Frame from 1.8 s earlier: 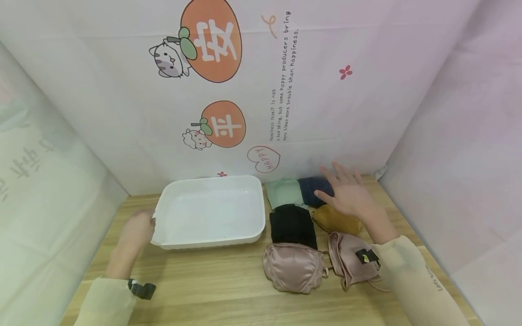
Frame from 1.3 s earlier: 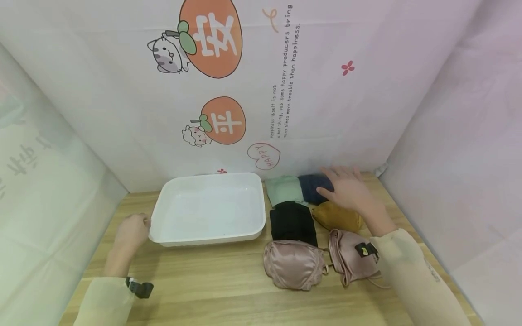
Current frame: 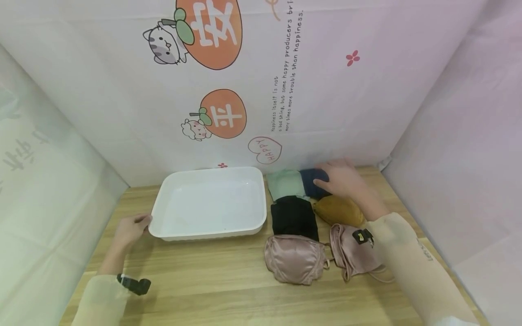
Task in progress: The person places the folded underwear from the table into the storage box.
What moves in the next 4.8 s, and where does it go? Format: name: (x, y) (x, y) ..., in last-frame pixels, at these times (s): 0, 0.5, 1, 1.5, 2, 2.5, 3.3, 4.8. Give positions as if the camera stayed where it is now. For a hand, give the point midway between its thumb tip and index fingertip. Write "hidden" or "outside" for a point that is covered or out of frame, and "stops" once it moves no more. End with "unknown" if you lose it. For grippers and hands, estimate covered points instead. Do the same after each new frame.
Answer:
right hand: (320, 174) (315, 171) (311, 171) (307, 175) (304, 179) (302, 181) (299, 184) (298, 185)

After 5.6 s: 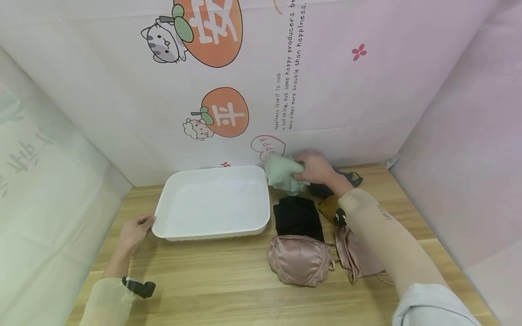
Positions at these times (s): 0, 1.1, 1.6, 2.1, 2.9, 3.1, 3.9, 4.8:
mint green folded underwear: (284, 174) (255, 168) (238, 169) (223, 172) (202, 178) (198, 181) (191, 185) (190, 195)
right hand: (301, 173) (269, 165) (252, 165) (236, 168) (216, 174) (212, 176) (203, 181) (200, 187)

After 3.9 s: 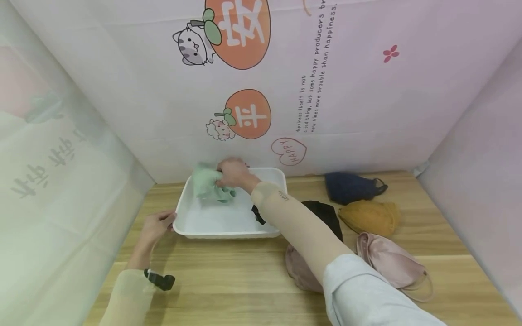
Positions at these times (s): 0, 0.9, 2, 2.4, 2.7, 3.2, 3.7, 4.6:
mint green folded underwear: (211, 185) (209, 195) (214, 197) stops
right hand: (223, 181) (220, 187) (222, 180) (226, 178) (228, 178) (237, 174) (245, 172) (269, 167)

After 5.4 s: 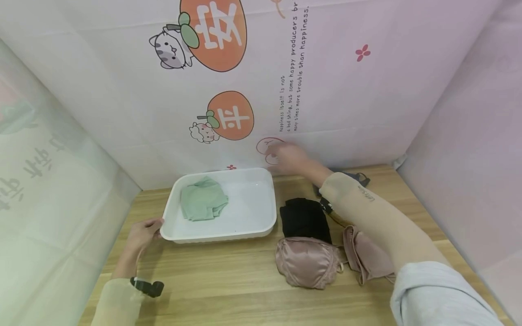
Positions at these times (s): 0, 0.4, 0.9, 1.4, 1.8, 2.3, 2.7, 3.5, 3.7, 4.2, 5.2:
right hand: (271, 161) (279, 160) (290, 160) (300, 160) (310, 158) (323, 156) (331, 158) (341, 163) (343, 165) (346, 169) (346, 179)

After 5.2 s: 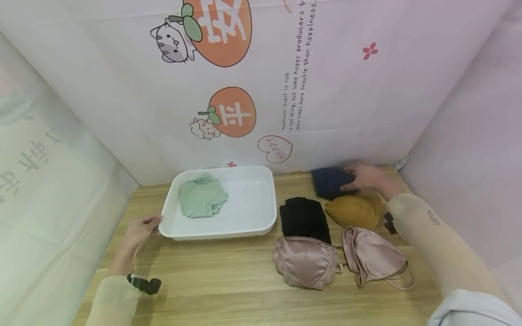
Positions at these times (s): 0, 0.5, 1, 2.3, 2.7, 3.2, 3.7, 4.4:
navy blue folded bra: (334, 182) (334, 182) (334, 182) (332, 179) (330, 177) (324, 175) (317, 174) (307, 172)
right hand: (347, 179) (346, 181) (347, 182) (347, 178) (346, 177) (342, 175) (335, 172) (325, 170)

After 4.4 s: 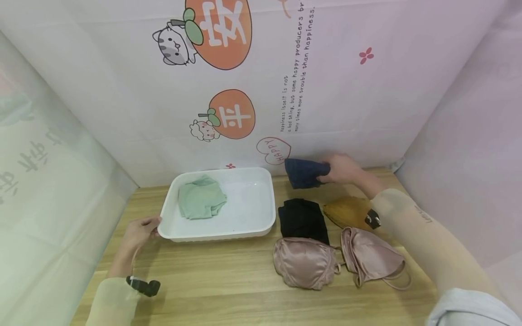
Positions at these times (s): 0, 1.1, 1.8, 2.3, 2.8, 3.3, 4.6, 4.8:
navy blue folded bra: (306, 173) (290, 170) (278, 169) (270, 169) (262, 169) (254, 171) (235, 176) (232, 177)
right hand: (323, 171) (307, 170) (296, 170) (289, 169) (279, 168) (272, 168) (253, 174) (251, 175)

